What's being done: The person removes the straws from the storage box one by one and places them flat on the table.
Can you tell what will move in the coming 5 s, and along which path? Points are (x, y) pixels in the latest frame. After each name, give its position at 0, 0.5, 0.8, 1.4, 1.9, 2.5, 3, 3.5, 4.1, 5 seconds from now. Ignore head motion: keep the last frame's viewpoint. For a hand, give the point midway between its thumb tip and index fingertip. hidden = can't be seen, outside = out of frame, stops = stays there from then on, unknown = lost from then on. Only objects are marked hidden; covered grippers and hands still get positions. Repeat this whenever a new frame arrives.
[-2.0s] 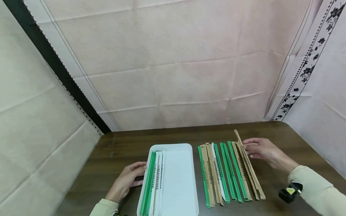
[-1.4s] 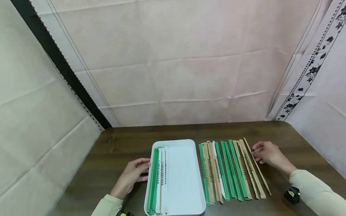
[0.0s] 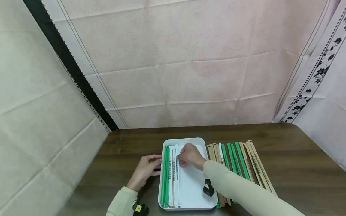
white paper-wrapped straw: (178, 175) (179, 172) (191, 167) (234, 166) (237, 171) (232, 159) stops
white paper-wrapped straw: (175, 176) (175, 176) (175, 176) (175, 176) (175, 176) (175, 176) (175, 176) (174, 175) (173, 174) (182, 174)
right hand: (178, 157) (179, 153) (188, 146) (227, 147) (230, 152) (224, 145) (188, 151) (174, 160) (172, 160) (181, 152)

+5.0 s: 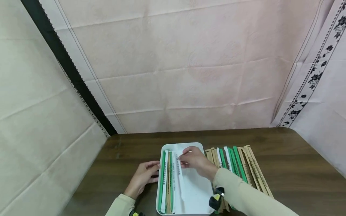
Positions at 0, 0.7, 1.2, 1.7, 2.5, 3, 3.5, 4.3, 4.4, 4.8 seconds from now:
white paper-wrapped straw: (179, 177) (229, 173) (231, 173) (232, 166) stops
white paper-wrapped straw: (165, 181) (165, 181) (165, 181) (165, 181) (165, 179) (164, 178) (173, 173) (243, 166) (247, 168) (254, 172)
right hand: (179, 156) (227, 155) (230, 156) (202, 147) (165, 164) (162, 163) (173, 156) (238, 152) (243, 154) (249, 158)

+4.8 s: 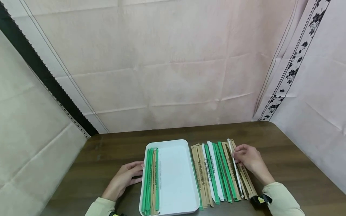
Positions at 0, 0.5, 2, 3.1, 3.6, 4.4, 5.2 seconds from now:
white paper-wrapped straw: (161, 179) (161, 179) (155, 179) (222, 160) (236, 168) (228, 169) (228, 169)
right hand: (233, 153) (227, 146) (155, 162) (215, 145) (230, 150) (214, 143) (161, 161)

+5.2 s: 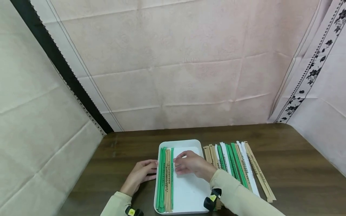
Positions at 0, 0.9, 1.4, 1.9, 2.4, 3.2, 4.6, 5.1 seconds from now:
green paper-wrapped straw: (172, 178) (165, 178) (171, 171) (199, 160) (213, 165) (210, 175) stops
right hand: (174, 160) (165, 162) (170, 155) (196, 146) (210, 152) (205, 155) (166, 169) (167, 165)

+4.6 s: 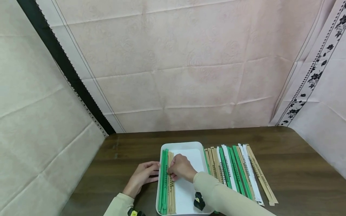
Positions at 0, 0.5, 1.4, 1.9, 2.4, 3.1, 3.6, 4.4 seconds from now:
brown paper-wrapped straw: (172, 182) (172, 183) (174, 179) (196, 165) (225, 168) (221, 173) stops
right hand: (168, 170) (169, 167) (171, 161) (196, 148) (221, 153) (218, 156) (201, 150) (172, 163)

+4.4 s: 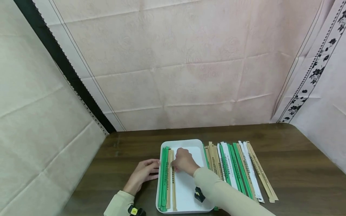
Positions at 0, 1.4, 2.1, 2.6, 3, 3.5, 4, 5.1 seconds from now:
brown paper-wrapped straw: (174, 180) (220, 169) (240, 166) (244, 165) (238, 161) stops
green paper-wrapped straw: (165, 178) (165, 178) (165, 178) (165, 178) (165, 178) (165, 178) (165, 178) (176, 171)
right hand: (172, 161) (215, 149) (234, 151) (237, 153) (237, 148) (199, 150) (171, 157) (174, 157)

